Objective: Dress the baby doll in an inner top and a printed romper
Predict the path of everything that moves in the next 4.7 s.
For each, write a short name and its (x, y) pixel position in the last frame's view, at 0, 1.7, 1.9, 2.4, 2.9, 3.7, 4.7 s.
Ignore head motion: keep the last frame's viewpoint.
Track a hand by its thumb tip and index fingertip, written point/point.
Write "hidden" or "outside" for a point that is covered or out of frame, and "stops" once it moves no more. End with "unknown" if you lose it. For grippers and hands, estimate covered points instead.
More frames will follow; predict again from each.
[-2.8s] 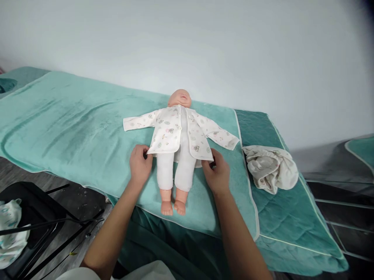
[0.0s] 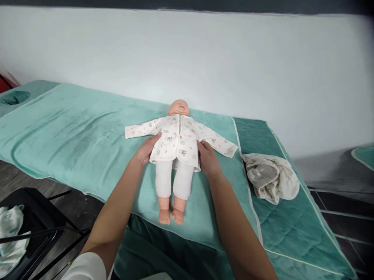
baby doll: (176, 152) (182, 141) stops
printed long-sleeved baby top: (178, 139) (184, 131) (184, 131) (183, 132) (184, 130) (184, 130) (201, 131)
left hand: (162, 133)/(166, 138) (129, 123)/(124, 116) (145, 119)/(144, 115) (148, 123)/(143, 119) (153, 130)/(154, 125) (155, 152)/(157, 150) (150, 139)/(142, 133)

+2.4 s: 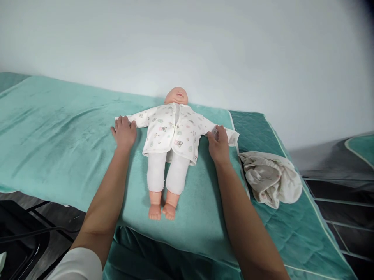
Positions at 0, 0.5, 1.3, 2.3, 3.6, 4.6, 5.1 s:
printed long-sleeved baby top: (174, 131) (173, 130) (174, 133) (205, 171) stops
printed baby romper pants: (271, 177) (271, 177) (271, 177) (271, 177) (186, 241) (134, 236) (146, 210)
left hand: (134, 123)/(129, 117) (139, 131)/(140, 125) (143, 156)/(144, 154) (135, 143)/(125, 135) unknown
right hand: (208, 132)/(213, 126) (194, 143)/(196, 130) (201, 163)/(199, 154) (209, 154)/(212, 147) unknown

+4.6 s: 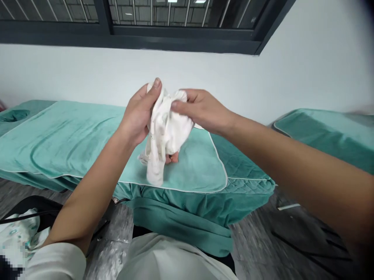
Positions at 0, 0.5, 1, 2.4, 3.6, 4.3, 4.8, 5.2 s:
printed baby romper pants: (167, 131) (167, 135) (173, 135) (171, 139) (172, 163) (176, 149) (176, 145) (177, 146)
left hand: (161, 79)/(160, 96) (170, 107)/(169, 106) (169, 112)/(170, 111) (174, 127)/(173, 122) unknown
right hand: (169, 99)/(176, 107) (167, 124)/(171, 124) (178, 112)/(170, 122) (182, 132)/(176, 126) (184, 154)/(184, 156) (188, 140)/(189, 139) (185, 132)/(187, 131) (183, 130)/(185, 129)

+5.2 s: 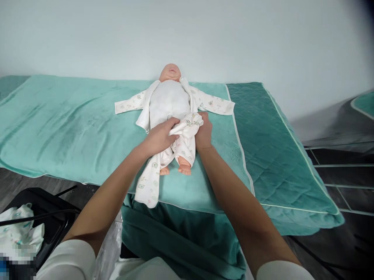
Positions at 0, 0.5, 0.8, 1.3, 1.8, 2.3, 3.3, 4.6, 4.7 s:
printed baby romper pants: (178, 143) (171, 137) (166, 136) (166, 136) (167, 137) (162, 140) (167, 135) stops
left hand: (177, 136)/(181, 126) (168, 117)/(169, 106) (167, 120)/(167, 109) (165, 115)/(169, 110) (162, 127)/(160, 127) (161, 113)/(158, 119) (162, 113)/(161, 118) (166, 118)/(162, 120) (164, 115)/(159, 119)
right hand: (189, 121)/(193, 119) (185, 124)/(187, 124) (164, 134)/(166, 127) (170, 116)/(169, 118) (175, 119)/(175, 118) (153, 135)/(161, 137) (168, 114)/(167, 116) (165, 118)/(164, 118) (161, 128)/(162, 127)

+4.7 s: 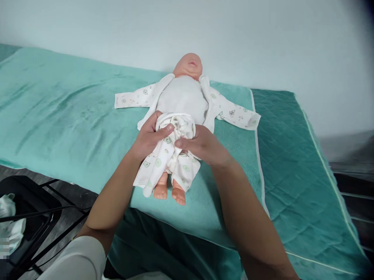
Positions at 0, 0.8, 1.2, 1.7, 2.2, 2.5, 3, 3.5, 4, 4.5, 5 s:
printed baby romper pants: (172, 152) (172, 150) (177, 151) (175, 171) (180, 185) (168, 184) (169, 176) (163, 175) (165, 165) (168, 157) (173, 159)
left hand: (175, 125)/(167, 127) (177, 134)/(172, 128) (181, 155)/(179, 139) (181, 178)/(174, 173) (184, 216)/(181, 203) (153, 205)/(152, 204) (152, 186)/(149, 190) (144, 163)/(144, 159) (148, 142)/(151, 140) (151, 133)/(153, 129) (137, 134)/(140, 123)
right hand: (169, 142)/(169, 137) (169, 149)/(166, 139) (177, 135)/(174, 130) (174, 159)/(178, 149) (176, 162)/(171, 163) (172, 162)/(171, 165) (173, 159)/(173, 162) (169, 178)/(170, 167) (171, 165)/(177, 163) (171, 151)/(176, 149) (207, 117)/(205, 119)

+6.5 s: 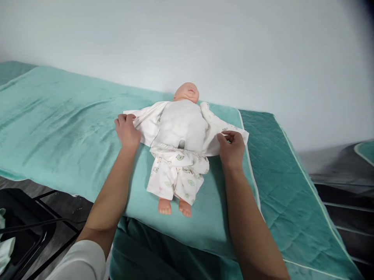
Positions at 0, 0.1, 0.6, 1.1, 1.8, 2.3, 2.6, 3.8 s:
printed baby romper pants: (178, 171) (178, 171) (178, 171) (178, 172) (177, 169) (179, 159) (180, 157) (183, 154)
left hand: (133, 131)/(137, 120) (136, 129)/(141, 120) (149, 138)/(154, 141) (165, 147)/(169, 147) (173, 145)/(168, 143) (165, 121)/(161, 123) (165, 122)/(162, 124) (177, 116)/(174, 118)
right hand: (220, 136)/(224, 135) (231, 139)/(235, 138) (238, 153)/(237, 144) (199, 160)/(200, 160) (192, 159)/(196, 158) (201, 139)/(206, 142) (203, 126)/(207, 129) (194, 111)/(199, 121)

